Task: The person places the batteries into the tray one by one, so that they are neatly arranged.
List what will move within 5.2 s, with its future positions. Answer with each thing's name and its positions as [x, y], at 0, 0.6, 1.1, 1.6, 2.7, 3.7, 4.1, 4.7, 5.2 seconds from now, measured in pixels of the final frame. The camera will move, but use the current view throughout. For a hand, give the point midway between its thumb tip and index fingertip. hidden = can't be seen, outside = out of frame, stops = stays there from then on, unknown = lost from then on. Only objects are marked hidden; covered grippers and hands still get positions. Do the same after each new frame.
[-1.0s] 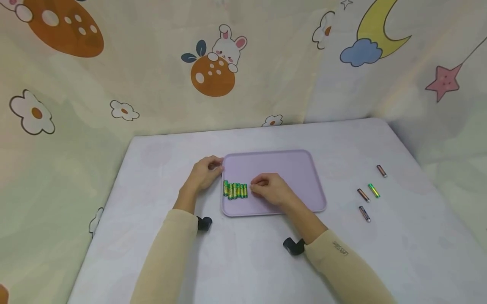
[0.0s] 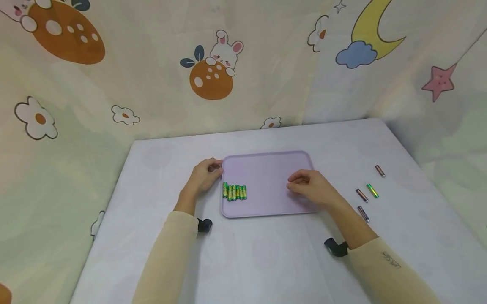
green and yellow battery: [372, 191] [372, 191] [372, 191] [372, 191] [366, 182] [321, 176] [302, 178] [275, 181] [256, 188]
right hand: [291, 185] [328, 177] [365, 178] [377, 183] [368, 179] [323, 172] [304, 175] [277, 178] [256, 185]

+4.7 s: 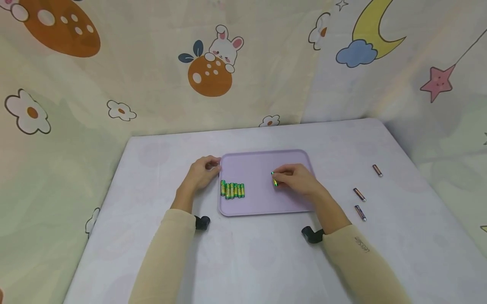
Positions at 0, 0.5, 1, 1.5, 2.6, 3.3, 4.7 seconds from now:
green and yellow battery: [274, 180] [255, 187] [246, 190] stops
right hand: [275, 176] [255, 184] [254, 186] [265, 190] [323, 180] [352, 181] [363, 193]

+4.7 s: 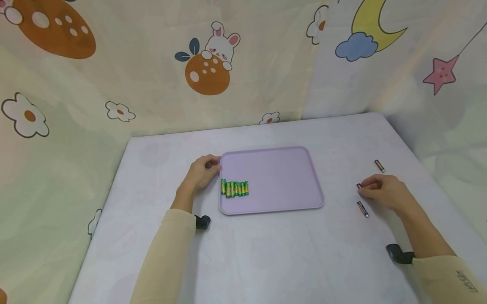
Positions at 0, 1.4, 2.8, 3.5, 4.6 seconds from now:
red and black battery: [361, 189] [305, 177] [250, 188] stops
right hand: [365, 190] [307, 176] [260, 184] [278, 190] [326, 193]

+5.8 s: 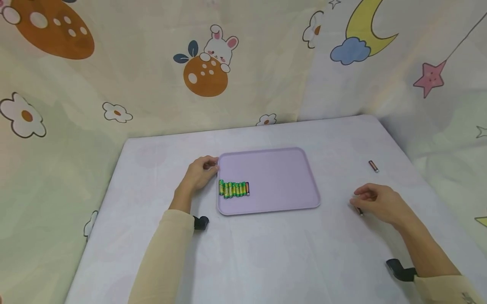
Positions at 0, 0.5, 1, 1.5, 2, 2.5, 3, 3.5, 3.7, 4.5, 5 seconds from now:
red and black battery: [358, 209] [358, 210] [358, 209] [346, 202] [324, 186] [305, 182] [283, 183] [266, 186] [259, 187] [250, 189] [250, 189]
right hand: [356, 199] [356, 203] [358, 203] [345, 195] [325, 180] [305, 175] [284, 177] [265, 180] [259, 180] [273, 179] [292, 172]

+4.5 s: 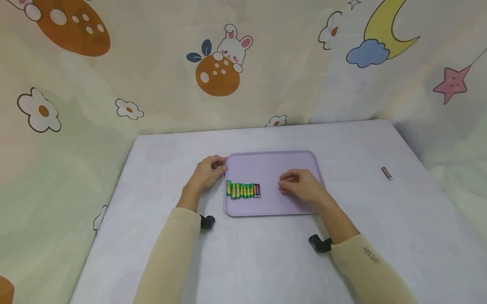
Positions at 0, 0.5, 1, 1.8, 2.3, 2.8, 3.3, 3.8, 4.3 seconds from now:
red and black battery: [387, 173] [387, 173] [387, 173] [387, 173] [387, 173] [385, 175] [380, 176] [361, 173] [340, 173]
right hand: [283, 182] [302, 175] [333, 171] [380, 165] [388, 165] [388, 166] [383, 172] [361, 170] [342, 171]

